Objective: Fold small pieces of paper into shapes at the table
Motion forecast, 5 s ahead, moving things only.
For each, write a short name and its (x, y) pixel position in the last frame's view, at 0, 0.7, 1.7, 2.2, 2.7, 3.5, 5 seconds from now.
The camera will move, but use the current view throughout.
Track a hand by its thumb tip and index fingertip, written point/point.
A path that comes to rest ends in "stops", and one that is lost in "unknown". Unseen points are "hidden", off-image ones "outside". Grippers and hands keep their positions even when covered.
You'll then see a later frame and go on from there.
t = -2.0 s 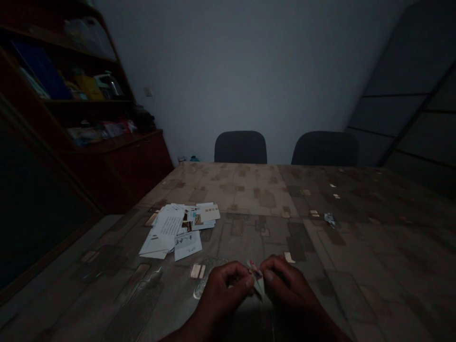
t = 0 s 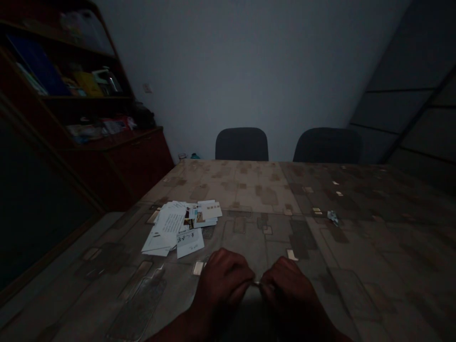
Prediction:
left hand: (248, 274)/(253, 279) (249, 302)/(248, 305) (247, 301)/(244, 307) (245, 305)/(247, 312) (247, 305)/(246, 314) (249, 302)/(250, 310) (251, 292)/(256, 292)
right hand: (268, 280)/(267, 293) (262, 289)/(268, 304) (262, 288)/(260, 289) (262, 285)/(261, 290) (262, 287)/(259, 288) (264, 290)/(257, 286) (266, 281)/(266, 293)

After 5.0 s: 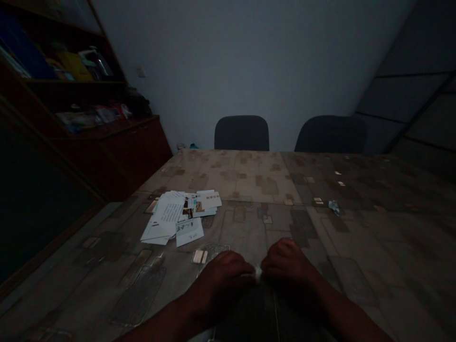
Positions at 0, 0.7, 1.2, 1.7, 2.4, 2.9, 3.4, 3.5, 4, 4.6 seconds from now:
left hand: (251, 279)/(255, 278) (251, 281)/(238, 287) (250, 287)/(250, 281) (251, 286)/(248, 277) (250, 285)/(240, 291) (251, 289)/(250, 287) (251, 288)/(246, 290) (251, 289)/(248, 291) (251, 291)/(253, 284) (256, 283)/(256, 283)
right hand: (266, 269)/(265, 280) (270, 279)/(268, 282) (266, 280)/(268, 288) (263, 275)/(269, 285) (265, 276)/(267, 283) (266, 274)/(264, 272) (266, 278)/(264, 285) (267, 277)/(266, 284) (272, 274)/(266, 277) (267, 274)/(270, 279)

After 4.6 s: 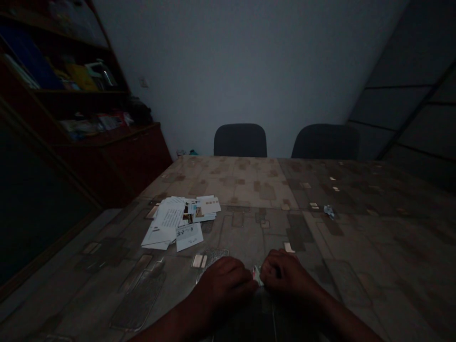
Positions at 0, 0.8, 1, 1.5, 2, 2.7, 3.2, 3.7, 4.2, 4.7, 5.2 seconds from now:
small folded paper piece: (257, 276) (253, 272) (251, 273) (251, 276) (253, 278) (250, 278) (248, 266) (251, 262) (249, 265) (248, 273) (249, 274)
left hand: (254, 286)/(254, 287) (253, 272)/(249, 279) (251, 271)/(248, 282) (254, 274)/(251, 282) (248, 273)/(248, 283) (246, 271)/(245, 280) (247, 260)/(241, 271) (242, 261)/(243, 266) (242, 267)/(243, 270) (242, 271)/(244, 276) (246, 275)/(246, 283)
right hand: (265, 278)/(267, 282) (255, 273)/(256, 276) (253, 267)/(260, 279) (256, 270)/(259, 280) (255, 273)/(260, 280) (255, 270)/(257, 278) (258, 263)/(248, 254) (258, 261)/(257, 267) (256, 268)/(256, 273) (254, 271)/(256, 282) (254, 270)/(255, 279)

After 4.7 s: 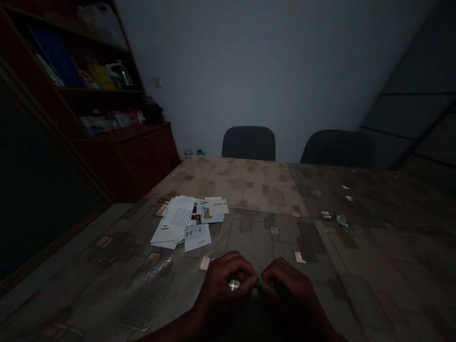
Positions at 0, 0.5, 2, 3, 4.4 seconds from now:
right hand: (265, 279)/(267, 291) (264, 278)/(265, 288) (263, 278)/(264, 290) (263, 287)/(266, 291) (262, 289)/(265, 289)

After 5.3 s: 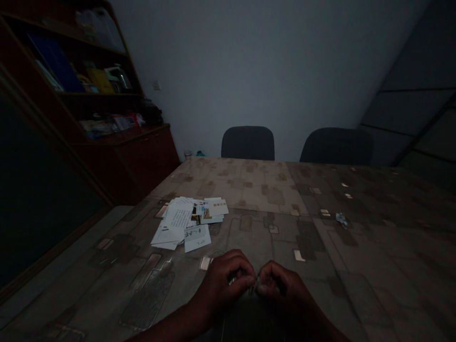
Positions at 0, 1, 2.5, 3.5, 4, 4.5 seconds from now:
small folded paper piece: (255, 284) (256, 272) stops
left hand: (253, 277)/(254, 285) (255, 276)/(252, 274) (253, 273)/(249, 277) (253, 275)/(251, 278) (252, 277)/(253, 281) (250, 276)/(252, 282)
right hand: (259, 287)/(264, 290) (261, 277)/(265, 281) (265, 273)/(261, 276) stops

